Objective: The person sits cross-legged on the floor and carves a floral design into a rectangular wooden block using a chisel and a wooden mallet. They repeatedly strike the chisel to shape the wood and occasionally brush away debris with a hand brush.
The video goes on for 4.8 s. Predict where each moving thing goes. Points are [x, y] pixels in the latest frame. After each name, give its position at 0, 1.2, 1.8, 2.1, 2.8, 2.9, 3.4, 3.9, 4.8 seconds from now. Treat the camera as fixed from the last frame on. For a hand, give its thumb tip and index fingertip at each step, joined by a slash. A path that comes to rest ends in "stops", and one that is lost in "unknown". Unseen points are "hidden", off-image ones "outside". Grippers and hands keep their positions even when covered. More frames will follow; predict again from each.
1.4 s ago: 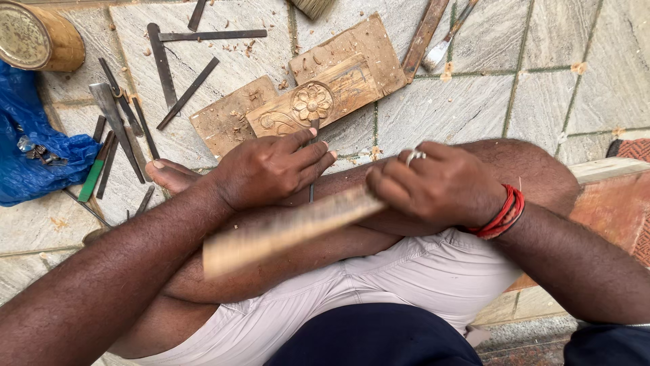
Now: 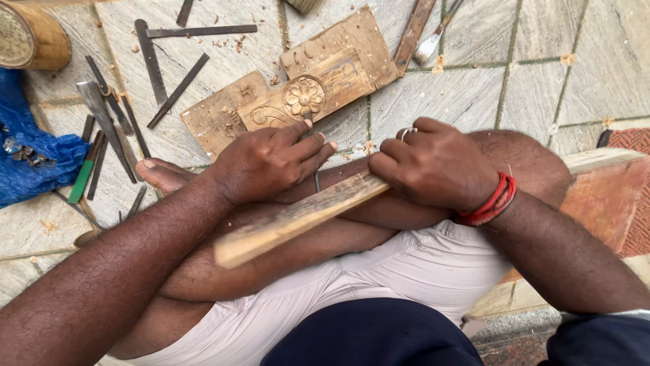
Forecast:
thin metal chisel: [313, 153] [307, 151] [309, 150] [309, 147] [225, 6] outside [282, 18] [329, 30] hidden
flat wooden mallet stick: [315, 211] [308, 212] [314, 229] [318, 244] [468, 36] [485, 47] [508, 7] outside outside
carved wooden block on base board: [304, 97] [304, 97] [304, 97] [304, 97] [304, 97] [304, 97] [363, 73] [353, 89] [276, 135]
left hand: [309, 158]/[327, 143] [302, 155]/[326, 140] [297, 148]/[327, 138] [293, 141]/[327, 135] [245, 17]/[251, 11] [231, 19]/[231, 50] [292, 70]/[271, 45] [339, 111]/[305, 29] [242, 111]/[242, 78]
right hand: [379, 165]/[395, 165] [373, 174]/[391, 166] [370, 174]/[390, 165] [368, 176]/[393, 169] [439, 56]/[432, 74] [456, 61]/[434, 63] [451, 32]/[421, 49] [649, 54]/outside [382, 102]/[409, 76]

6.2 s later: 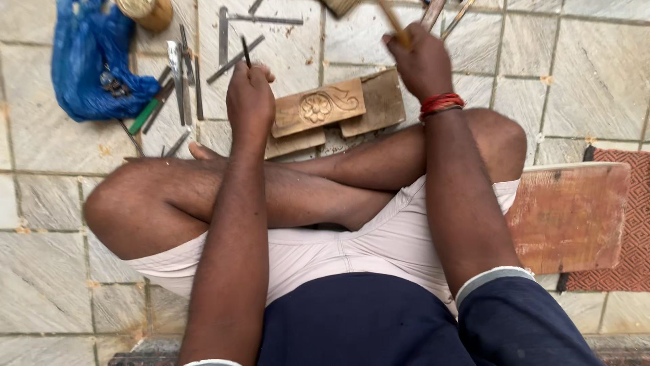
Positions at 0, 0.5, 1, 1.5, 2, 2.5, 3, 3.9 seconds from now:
thin metal chisel: [247, 55] [278, 87] [274, 81] [279, 75] [287, 76] [285, 78] [287, 77] [292, 77]
flat wooden mallet stick: [392, 20] [411, 50] [399, 57] [322, 58] hidden hidden hidden [298, 60]
left hand: [258, 67]/[264, 69] [290, 92]/[281, 73] [287, 82]/[279, 77] [290, 79]/[283, 75] [292, 78]/[286, 75] [293, 79]/[285, 76] [295, 80]/[287, 78] [300, 80]/[290, 77]
right hand: [388, 38]/[405, 45] [389, 51]/[399, 44] [381, 67]/[400, 31] [325, 77]/[327, 61] [303, 65]/[317, 69] [302, 60]/[315, 64] [305, 62]/[312, 55] [314, 64]/[309, 56]

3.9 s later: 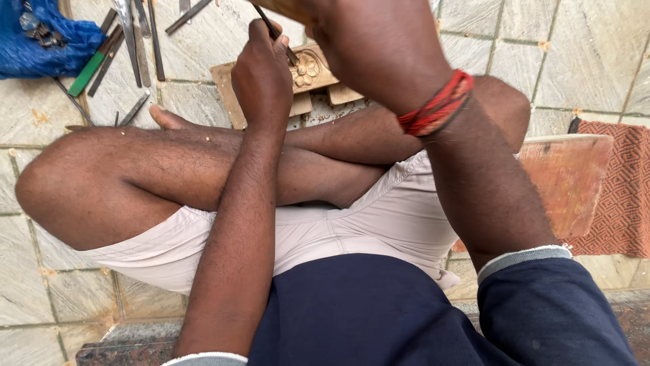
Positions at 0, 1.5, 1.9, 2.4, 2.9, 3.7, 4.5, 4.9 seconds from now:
thin metal chisel: [273, 33] [284, 22] [293, 20] [305, 17] [316, 16] [314, 13] [346, 26] [347, 39]
flat wooden mallet stick: [289, 8] outside outside outside outside [415, 4] [446, 27] [428, 37]
left hand: [284, 37]/[271, 32] [293, 43]/[282, 34] [309, 54]/[307, 50] [309, 38]/[304, 26] [315, 38]/[311, 31] [317, 33]/[315, 23] [332, 43]/[337, 39] [329, 46]/[340, 43]
right hand: [310, 15]/[304, 3] [347, 46]/outside [378, 64]/[390, 8] [428, 39]/outside [412, 39]/outside [406, 45]/outside [426, 66]/[468, 25] [405, 87]/[440, 42]

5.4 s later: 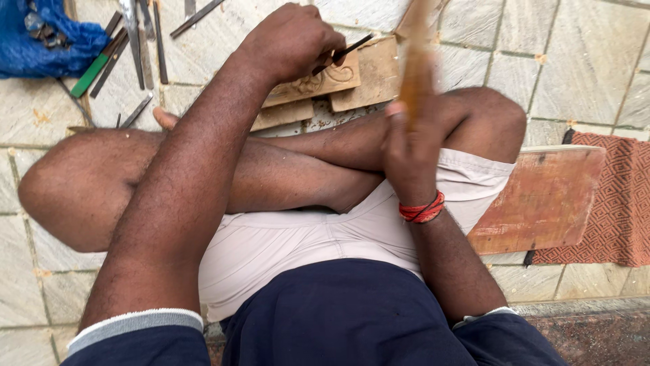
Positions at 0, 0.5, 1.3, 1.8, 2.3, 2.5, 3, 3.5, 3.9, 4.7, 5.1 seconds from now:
thin metal chisel: [343, 53] [310, 61] [251, 75] hidden hidden hidden hidden hidden [265, 71] [267, 68] [253, 100]
flat wooden mallet stick: [417, 56] [433, 56] [349, 72] [215, 73] [194, 60] [214, 64] [199, 53] [221, 67] [220, 57] [278, 53] [352, 54]
left hand: [326, 54]/[338, 52] [288, 31]/[294, 31] [265, 73]/[259, 76] [267, 74]/[256, 74] [265, 72]/[254, 71] [266, 73]/[253, 74] [268, 71]/[253, 67] [268, 73]/[255, 69] [270, 71]/[256, 70] [284, 67]/[279, 67] [262, 91]/[260, 78]
right hand: [387, 108]/[417, 66] [407, 108]/[452, 74] [355, 121]/[379, 76] [284, 90]/[258, 55] [270, 80]/[242, 45] [280, 82]/[252, 45] [285, 87]/[264, 52] [294, 87]/[267, 51] [292, 75]/[261, 40] [338, 87]/[323, 43] [360, 78]/[362, 44]

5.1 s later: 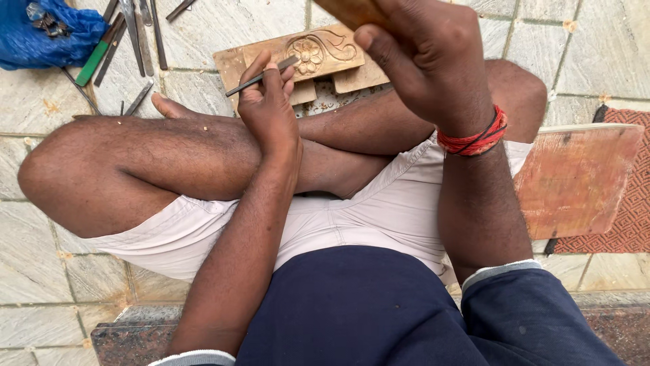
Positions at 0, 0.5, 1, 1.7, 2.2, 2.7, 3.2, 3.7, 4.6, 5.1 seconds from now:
thin metal chisel: [261, 76] [259, 81] hidden hidden hidden [254, 52] [275, 71] hidden hidden [261, 63]
flat wooden mallet stick: [355, 12] [186, 81] [183, 104] [190, 102] [261, 79] [371, 21] [294, 24] [233, 64] [227, 57] [459, 20]
left hand: [270, 67]/[268, 53] [278, 69]/[277, 60] [283, 69]/[283, 58] [279, 68]/[279, 54] [284, 66]/[284, 54] [270, 50]/[271, 38] [285, 63]/[288, 52] [288, 63]/[288, 58] [290, 60]/[294, 53] [283, 56]/[280, 42]
right hand: [365, 39]/outside [318, 86]/[312, 53] [312, 93]/[308, 62] [318, 87]/[306, 56] [335, 78]/[327, 50] [375, 47]/[373, 27] [357, 72]/[363, 44] [324, 81]/[319, 49] [325, 78]/[325, 44] [435, 8]/[424, 16]

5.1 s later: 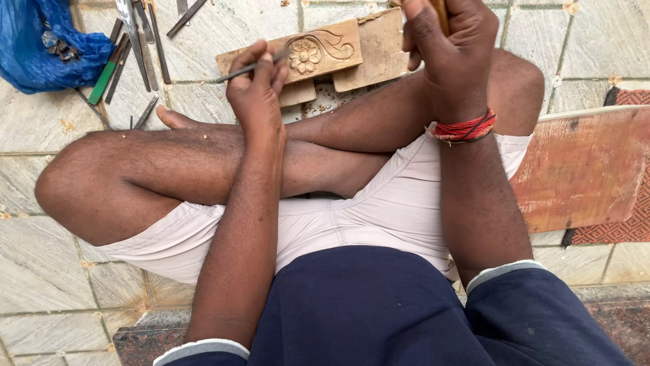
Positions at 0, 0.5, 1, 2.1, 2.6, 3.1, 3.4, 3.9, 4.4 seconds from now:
thin metal chisel: [252, 67] [223, 21] [290, 37] [256, 4] [253, 13] [251, 20] [250, 23] [259, 33] [259, 33]
flat wooden mallet stick: [437, 12] [413, 18] outside outside outside outside outside outside outside
carved wooden block on base board: [304, 56] [304, 56] [311, 52] [311, 14] stops
left hand: [273, 58]/[270, 45] [240, 27]/[240, 23] [294, 88]/[274, 45] outside/[265, 2] outside outside [249, 34]/[247, 28] outside outside
right hand: [412, 1]/[404, 10] [415, 10]/[402, 15] outside outside outside outside [421, 13]/outside outside outside

